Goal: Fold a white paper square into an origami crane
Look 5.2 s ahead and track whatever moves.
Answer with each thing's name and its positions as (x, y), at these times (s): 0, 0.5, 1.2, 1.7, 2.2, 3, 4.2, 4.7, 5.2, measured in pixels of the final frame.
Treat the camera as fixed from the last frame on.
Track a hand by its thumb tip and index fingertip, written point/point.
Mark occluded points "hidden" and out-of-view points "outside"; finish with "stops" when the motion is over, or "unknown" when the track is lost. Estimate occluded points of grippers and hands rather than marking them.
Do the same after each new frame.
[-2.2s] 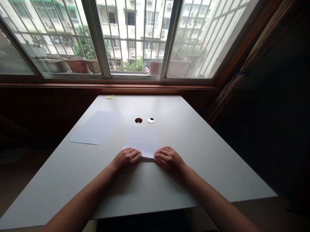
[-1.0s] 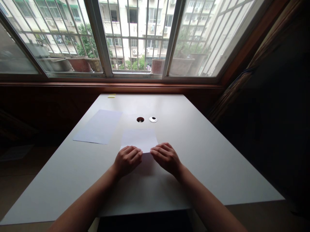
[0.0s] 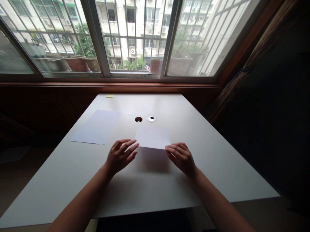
white paper sheet: (153, 138) (143, 141) (139, 140) (141, 140) (140, 139) (138, 139) (142, 138) (143, 136) (137, 139)
left hand: (134, 152)/(139, 146) (138, 155)/(142, 154) (135, 153)/(140, 152) (135, 153)/(140, 152) (136, 153)/(139, 152) (133, 152)/(137, 151) (130, 151)/(133, 150) (127, 149)/(129, 145) (138, 155)/(140, 155)
right hand: (169, 152)/(166, 150) (154, 156)/(150, 155) (147, 153)/(146, 153) (167, 152)/(164, 152) (156, 154)/(152, 151) (168, 148)/(166, 148) (155, 150)/(151, 149) (155, 149)/(152, 148) (146, 156)/(142, 154)

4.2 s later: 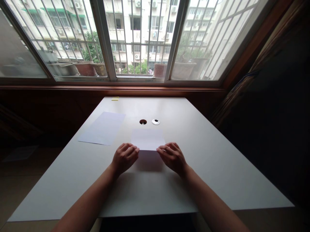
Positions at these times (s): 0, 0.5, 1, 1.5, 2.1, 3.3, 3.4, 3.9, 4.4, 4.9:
white paper sheet: (148, 140) (149, 138) (144, 141) (140, 142) (141, 142) (142, 142) (141, 142) (140, 141) (138, 141) (144, 141)
left hand: (137, 152)/(140, 151) (134, 150)/(136, 147) (144, 157)/(146, 156) (142, 155)/(144, 154) (142, 156)/(145, 155) (144, 156)/(148, 154) (145, 156)/(147, 155) (145, 156)/(147, 155) (142, 155)/(144, 153) (140, 154)/(144, 153)
right hand: (161, 152)/(157, 151) (161, 151)/(158, 150) (152, 157)/(148, 156) (159, 154)/(157, 154) (156, 155)/(152, 153) (156, 154)/(153, 153) (154, 155)/(152, 154) (154, 155)/(152, 155) (160, 151)/(158, 149) (159, 152)/(156, 151)

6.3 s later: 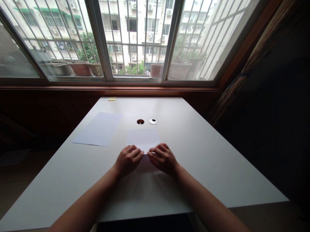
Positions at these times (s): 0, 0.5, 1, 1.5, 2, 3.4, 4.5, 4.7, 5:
left hand: (141, 155)/(144, 154) (133, 149)/(136, 148) (136, 151)/(139, 150) (139, 154)/(143, 152) (140, 154)/(142, 154) (140, 154)/(142, 153) (135, 152)/(139, 151) (130, 148)/(133, 148) (126, 144)/(129, 144)
right hand: (151, 156)/(148, 155) (164, 147)/(162, 147) (156, 151)/(155, 146) (152, 153)/(150, 152) (152, 153)/(149, 153) (155, 153)/(152, 152) (160, 148)/(157, 147) (164, 145)/(161, 143) (165, 145)/(162, 143)

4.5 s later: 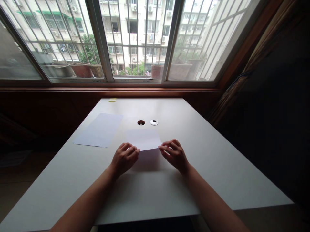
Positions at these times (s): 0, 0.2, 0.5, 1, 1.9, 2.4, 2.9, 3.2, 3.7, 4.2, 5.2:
white paper sheet: (143, 140) (147, 138) (147, 137) (145, 136) (145, 137) (145, 137) (146, 137) (144, 137) (147, 133) (145, 135) (142, 149)
left hand: (137, 153)/(140, 152) (132, 149)/(135, 149) (128, 145)/(131, 145) (125, 144)/(128, 144) (129, 147)/(132, 147) (128, 147)/(131, 147) (126, 146)/(129, 145) (127, 143)/(123, 133) (126, 143)/(125, 141) (125, 141)/(124, 142) (143, 167)/(146, 168)
right hand: (162, 149)/(159, 148) (166, 146)/(163, 145) (167, 146)/(164, 144) (171, 144)/(168, 143) (163, 148)/(161, 149) (163, 148)/(162, 147) (166, 146)/(164, 146) (169, 143)/(168, 143) (173, 139)/(172, 140) (170, 140)/(174, 146) (157, 155)/(157, 142)

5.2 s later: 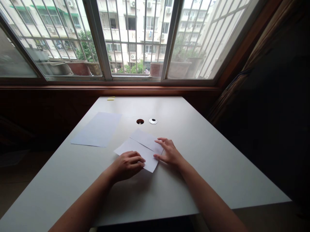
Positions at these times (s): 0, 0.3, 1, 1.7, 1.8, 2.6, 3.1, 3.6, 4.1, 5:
white paper sheet: (140, 150) (139, 152) (141, 160) (138, 165) (138, 165) (143, 170) (148, 167) (145, 145) (148, 144) (148, 151)
left hand: (142, 167)/(145, 169) (145, 171)/(146, 173) (142, 163)/(145, 157) (134, 154)/(137, 147) (134, 153)/(136, 148) (131, 145)/(128, 134) (129, 142)/(128, 145) (125, 126)/(128, 123) (124, 147)/(131, 145) (133, 164)/(135, 166)
right hand: (156, 155)/(156, 142) (157, 154)/(155, 143) (157, 154)/(152, 145) (156, 159)/(152, 148) (156, 159)/(152, 148) (161, 145)/(160, 146) (164, 143)/(163, 143) (166, 129)/(164, 127) (170, 147)/(164, 143) (166, 165)/(163, 164)

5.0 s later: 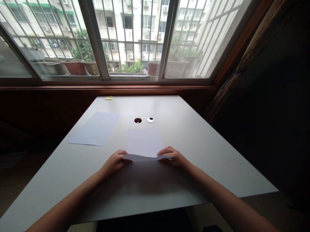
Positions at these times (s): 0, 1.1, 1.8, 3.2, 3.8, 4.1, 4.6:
white paper sheet: (144, 148) (149, 141) (148, 139) (147, 140) (140, 137) (139, 137) (143, 139)
left hand: (130, 161)/(132, 162) (141, 152)/(148, 147) (141, 149)/(145, 149) (138, 152)/(143, 151) (130, 146)/(134, 145) (129, 146)/(133, 145) (139, 151)/(143, 150)
right hand: (162, 160)/(159, 160) (162, 149)/(161, 151) (163, 141)/(164, 138) (151, 152)/(147, 151) (162, 147)/(159, 146) (162, 147)/(159, 146) (151, 151)/(148, 150)

